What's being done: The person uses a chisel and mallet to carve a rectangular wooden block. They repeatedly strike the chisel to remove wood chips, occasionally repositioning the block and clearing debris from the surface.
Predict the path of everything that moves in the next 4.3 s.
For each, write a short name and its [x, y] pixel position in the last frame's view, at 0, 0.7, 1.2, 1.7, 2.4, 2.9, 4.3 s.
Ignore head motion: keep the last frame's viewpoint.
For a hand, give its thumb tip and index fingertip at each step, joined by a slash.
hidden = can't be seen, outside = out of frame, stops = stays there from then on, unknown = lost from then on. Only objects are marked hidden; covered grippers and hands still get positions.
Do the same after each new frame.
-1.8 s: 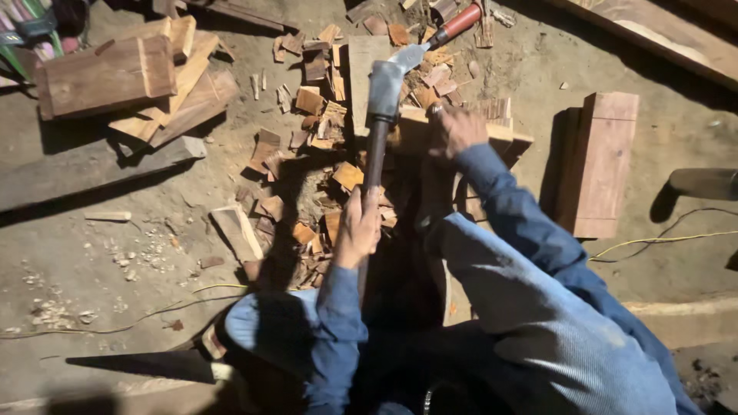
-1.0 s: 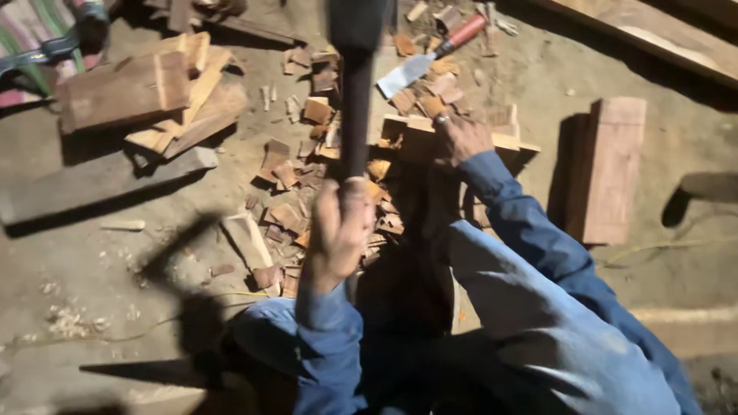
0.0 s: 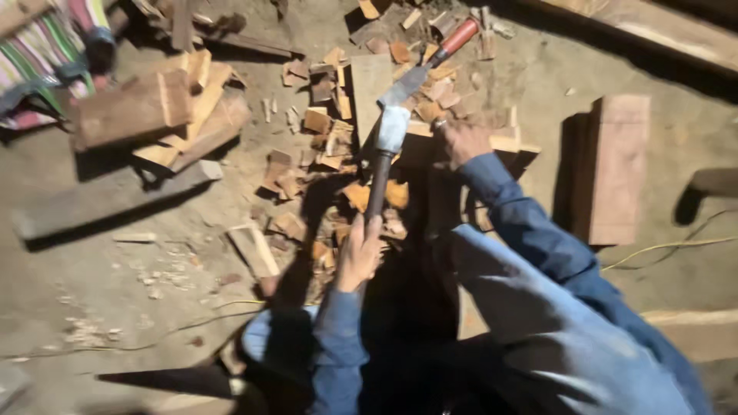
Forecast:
adze with steel head and dark wooden handle: [382, 175] [354, 223] [363, 223] stops
left hand: [378, 207]/[379, 212] [357, 270]/[335, 258] [371, 268]/[352, 258] [370, 267]/[351, 257] [369, 267]/[351, 257] [372, 268]/[352, 256] [372, 254]/[347, 243]
right hand: [435, 164]/[437, 118] [434, 151]/[431, 92] [400, 144]/[408, 96] [414, 126]/[419, 96] [414, 129]/[410, 124] [432, 135]/[443, 99] [435, 135]/[437, 107]

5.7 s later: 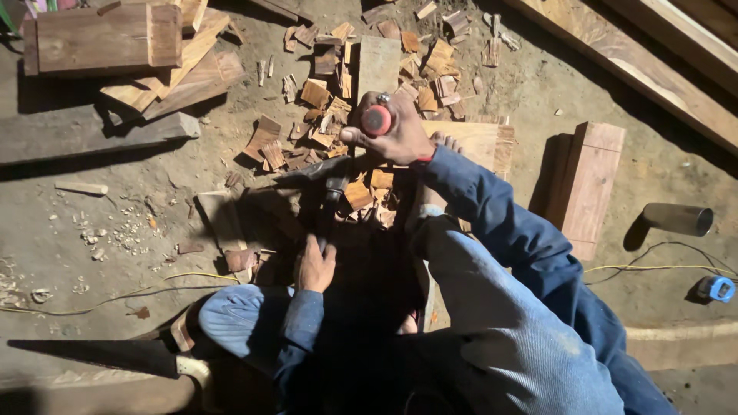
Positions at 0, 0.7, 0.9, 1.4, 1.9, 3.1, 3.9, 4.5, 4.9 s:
adze with steel head and dark wooden handle: [330, 205] [329, 212] [321, 203] [316, 185] [243, 220] [177, 210] [329, 235] [330, 236] [330, 186]
wide chisel with red handle: [376, 122] [385, 134] [388, 136] [386, 117] [385, 94] [378, 113] [422, 73] [423, 81] [423, 81]
left hand: [332, 242]/[314, 229] [344, 232]/[333, 244] [339, 237]/[325, 234] [317, 220]/[303, 204] [303, 233]/[288, 238] [296, 210]/[283, 217] [337, 270]/[326, 266] [330, 277]/[319, 274] [327, 249]/[331, 253]
right hand: [345, 137]/[371, 127] [360, 148]/[381, 138] [380, 155]/[381, 118] [359, 154]/[365, 137] [352, 101]/[379, 102] [350, 127]/[374, 116] [386, 58]/[382, 36] [426, 148]/[435, 105] [428, 152]/[436, 113]

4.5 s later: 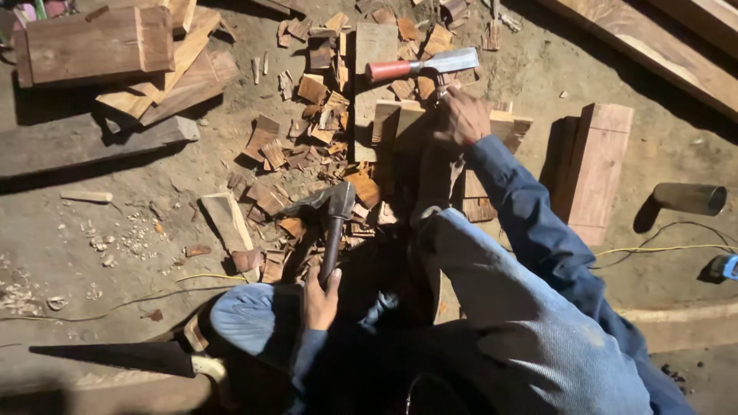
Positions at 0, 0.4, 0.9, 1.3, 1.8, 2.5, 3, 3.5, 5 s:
adze with steel head and dark wooden handle: [336, 228] [332, 180] [359, 130] [377, 106] [367, 111] [376, 94] [372, 95] [375, 85] [375, 84]
left hand: [337, 269]/[326, 266] [333, 242]/[337, 246] [366, 199]/[372, 205] [376, 171]/[384, 190] [370, 172]/[383, 179] [373, 180]/[378, 190] [366, 181]/[374, 188] [367, 181]/[378, 186] [356, 183]/[367, 190]

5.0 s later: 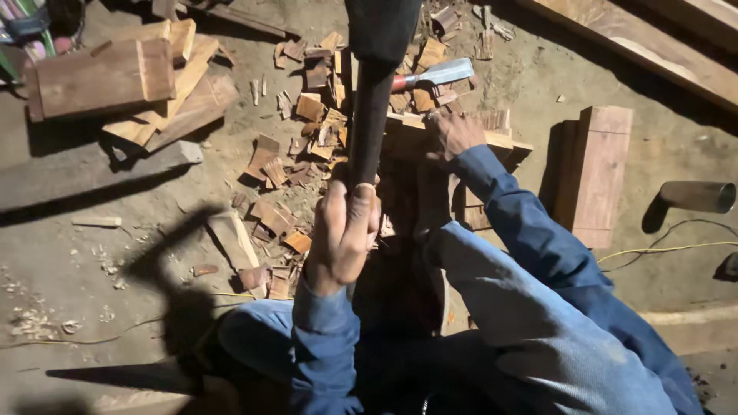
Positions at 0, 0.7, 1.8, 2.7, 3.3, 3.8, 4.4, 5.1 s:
adze with steel head and dark wooden handle: [372, 98] [370, 105] [364, 111] [349, 107] [357, 160] [385, 153] [374, 156] [341, 136]
left hand: [359, 195]/[370, 202] [361, 186]/[368, 206] [349, 191]/[356, 208] [340, 186]/[348, 200] [352, 205]/[354, 211] [374, 195]/[378, 207] [375, 192]/[383, 204] [339, 199]/[351, 203]

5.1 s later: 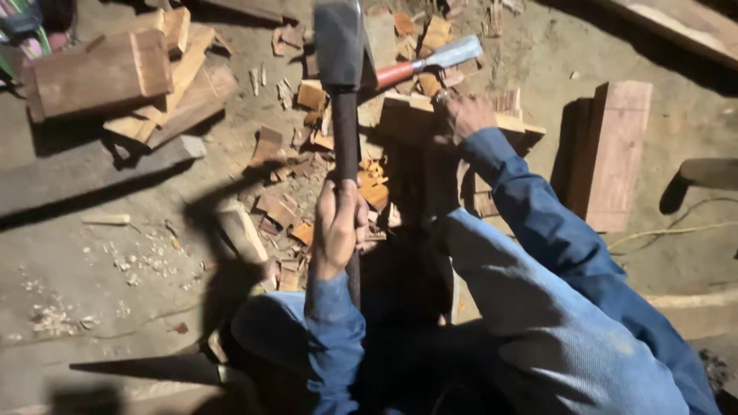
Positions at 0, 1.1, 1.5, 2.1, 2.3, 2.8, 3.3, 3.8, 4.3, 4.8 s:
adze with steel head and dark wooden handle: [345, 124] [331, 214] [329, 209] [338, 197] stops
tan wooden block with notched ends: [462, 123] [458, 115] [463, 107] [476, 130] [472, 139] [433, 146] [478, 88] [461, 101] [213, 43] [69, 85]
left hand: [345, 188]/[358, 191] [342, 267]/[322, 255] [335, 246]/[322, 237] [420, 166]/[391, 119] [425, 134]/[441, 94] [385, 113]/[370, 119] [392, 156]/[379, 122] [425, 174]/[418, 172] [288, 131]/[272, 124] [350, 202]/[327, 189]
right hand: [434, 140]/[443, 95] [416, 99]/[440, 87] [468, 56]/[463, 82] [453, 77]/[427, 85] [432, 113]/[414, 119] [449, 148]/[426, 129] [497, 78]/[465, 77] [473, 103]/[462, 104] [558, 60]/[552, 48] [601, 136]/[618, 127]

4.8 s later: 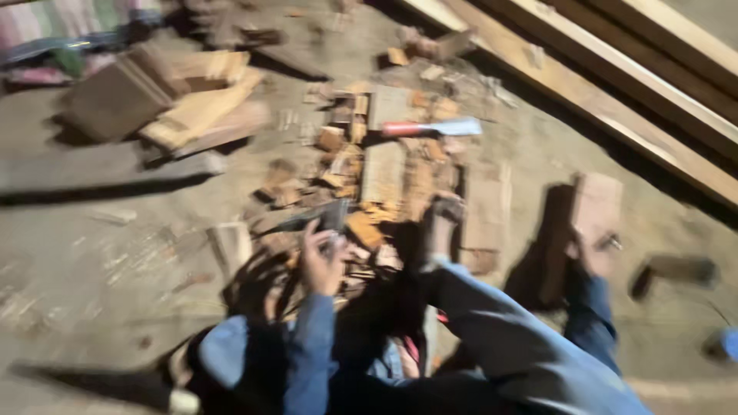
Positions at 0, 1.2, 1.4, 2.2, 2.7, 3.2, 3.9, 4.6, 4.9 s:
wide chisel with red handle: [430, 127] [430, 127] [430, 127] [429, 128] [450, 91] [423, 141] [432, 144] [427, 143] [401, 135]
pinkish rectangular wooden block with scored lines: [593, 231] [470, 191] [447, 190] [449, 197] stops
left hand: [338, 243]/[318, 226] [317, 256]/[294, 237] [329, 252]/[304, 231] [341, 247]/[334, 244] [345, 243]/[339, 240] [352, 240]/[344, 233] stops
right hand: [577, 221]/[592, 216] [453, 203]/[460, 182] [451, 186]/[444, 165] [416, 137]/[412, 104] [431, 93]/[430, 63] [387, 114]/[405, 113] [411, 113]/[425, 103] [398, 113]/[413, 118] [369, 117]/[389, 120]

